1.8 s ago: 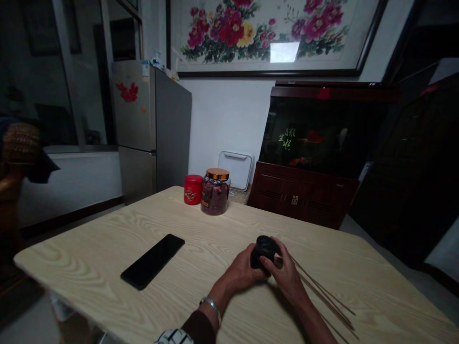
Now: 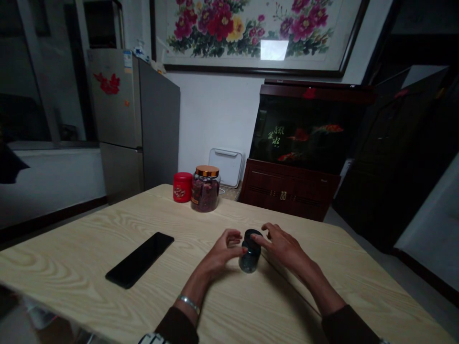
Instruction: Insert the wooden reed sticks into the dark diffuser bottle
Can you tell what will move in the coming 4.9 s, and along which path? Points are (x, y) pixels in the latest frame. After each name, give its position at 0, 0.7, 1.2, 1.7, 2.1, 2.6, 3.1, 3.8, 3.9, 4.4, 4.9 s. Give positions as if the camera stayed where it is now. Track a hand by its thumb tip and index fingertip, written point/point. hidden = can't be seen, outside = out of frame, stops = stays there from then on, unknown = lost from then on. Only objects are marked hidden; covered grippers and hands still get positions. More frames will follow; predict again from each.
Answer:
dark round bottle cap: (253, 237) (252, 236) (253, 237) (254, 237) (253, 234) (259, 231) (246, 286) (241, 290) stops
wooden reed stick: hidden hidden hidden hidden hidden hidden (297, 292) (270, 263) (269, 262) (287, 209) (270, 212)
left hand: (247, 248)/(241, 234) (255, 263)/(253, 246) (254, 263)/(252, 244) (255, 264)/(252, 244) (254, 264)/(252, 245) (255, 264)/(252, 244) (256, 262)/(253, 242) stops
right hand: (255, 234)/(263, 234) (249, 244)/(251, 227) (253, 248)/(247, 226) (261, 249)/(245, 232) (245, 240)/(253, 231) (261, 244)/(258, 225) (248, 301)/(252, 278) (282, 268)/(277, 270) (280, 266)/(277, 268) (285, 213)/(286, 214) (263, 223)/(265, 225)

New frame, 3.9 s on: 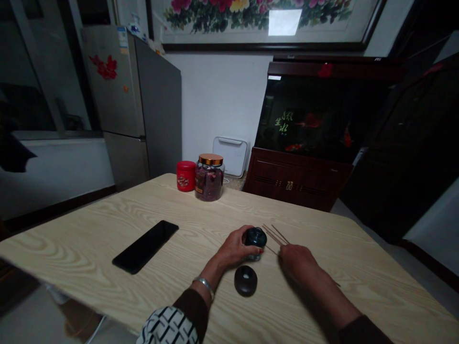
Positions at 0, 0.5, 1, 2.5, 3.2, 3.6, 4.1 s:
wooden reed stick: (275, 253) (298, 199) (278, 202) (268, 201) stops
wooden reed stick: hidden hidden hidden (307, 206) (284, 209) (275, 208) (277, 208)
right hand: (287, 257)/(283, 259) (295, 203)/(296, 205) (271, 214)/(272, 216) (307, 208)/(309, 208) (279, 215)/(280, 216) (277, 220)/(273, 224) (286, 247)/(287, 248)

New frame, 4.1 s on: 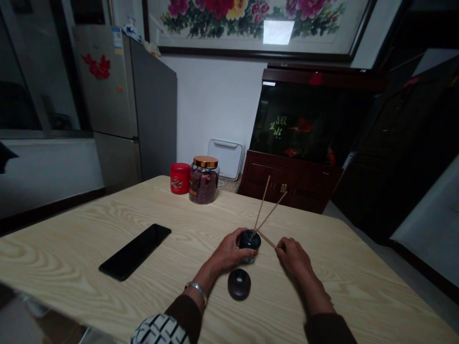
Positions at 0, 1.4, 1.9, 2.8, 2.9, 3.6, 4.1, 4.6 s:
wooden reed stick: (275, 247) (294, 241) (293, 227) (304, 212) (297, 209) (275, 209) stops
right hand: (279, 248)/(280, 250) (295, 226)/(293, 223) (303, 225)/(305, 222) (299, 213)/(300, 212) (292, 211)/(292, 209) (281, 223)/(279, 223) (283, 251)/(282, 254) (282, 245)/(282, 248)

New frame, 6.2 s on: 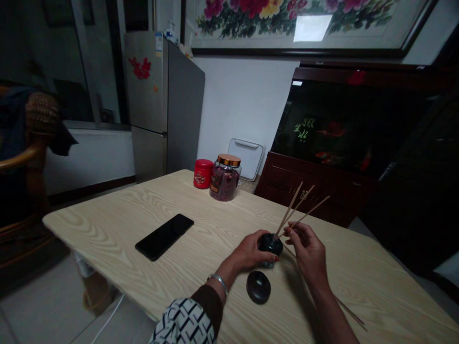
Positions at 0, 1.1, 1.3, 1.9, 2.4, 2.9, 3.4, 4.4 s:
wooden reed stick: hidden (305, 267) (307, 260) (346, 229) (324, 212) (292, 215) hidden hidden
wooden reed stick: hidden hidden hidden (316, 280) (316, 280) (310, 274) (305, 270) (301, 272)
right hand: (290, 229)/(290, 225) (310, 267)/(307, 269) (308, 261)/(304, 259) (338, 233)/(342, 231) (312, 220)/(312, 218) (291, 228)/(288, 228) (309, 267)/(308, 272) (305, 268)/(304, 272)

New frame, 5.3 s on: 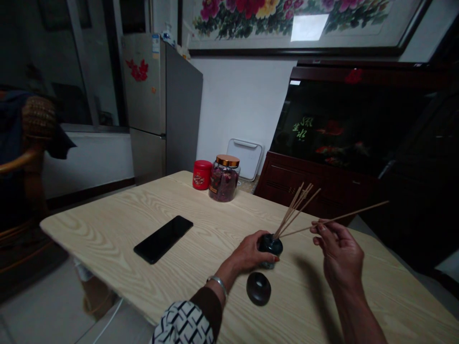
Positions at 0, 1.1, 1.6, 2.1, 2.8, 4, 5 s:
dark glass diffuser bottle: (270, 248) (269, 248) (272, 244) (278, 241) (299, 232) (279, 225) (268, 238)
wooden reed stick: (334, 220) (294, 216) hidden hidden hidden hidden hidden
left hand: (278, 262)/(274, 238) (278, 262)/(274, 237) (271, 261)/(268, 231) (267, 248)/(266, 233) (290, 190)/(284, 146) (266, 234)/(264, 222) (277, 254)/(272, 232)
right hand: (319, 225)/(321, 223) (283, 240)/(283, 233) (270, 246)/(274, 234) unknown

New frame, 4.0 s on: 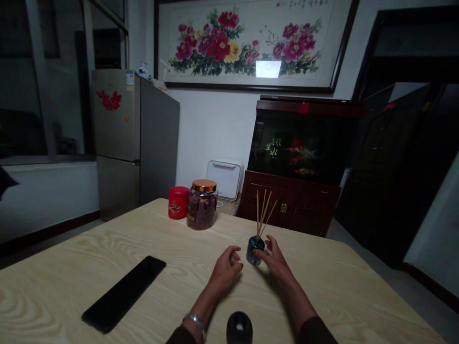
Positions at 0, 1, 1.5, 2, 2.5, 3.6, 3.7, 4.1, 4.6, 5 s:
dark glass diffuser bottle: (255, 250) (245, 268) stops
dark round bottle cap: (240, 329) (240, 329) (240, 329) (265, 238) (252, 250) (250, 253) stops
left hand: (244, 263)/(243, 248) (255, 284)/(251, 258) (254, 285)/(251, 258) (253, 285)/(250, 258) (252, 284)/(250, 258) (252, 286)/(250, 259) (252, 285)/(250, 259) (252, 285)/(250, 260) (252, 285)/(251, 261) (250, 291)/(249, 257)
right hand: (257, 247)/(265, 235) (289, 267)/(293, 272) (257, 323)/(253, 295) (259, 246)/(265, 231) (250, 255)/(257, 248) (248, 264)/(240, 235) (246, 255)/(242, 234) (248, 258)/(244, 231) (247, 257)/(247, 246) (250, 260)/(253, 246)

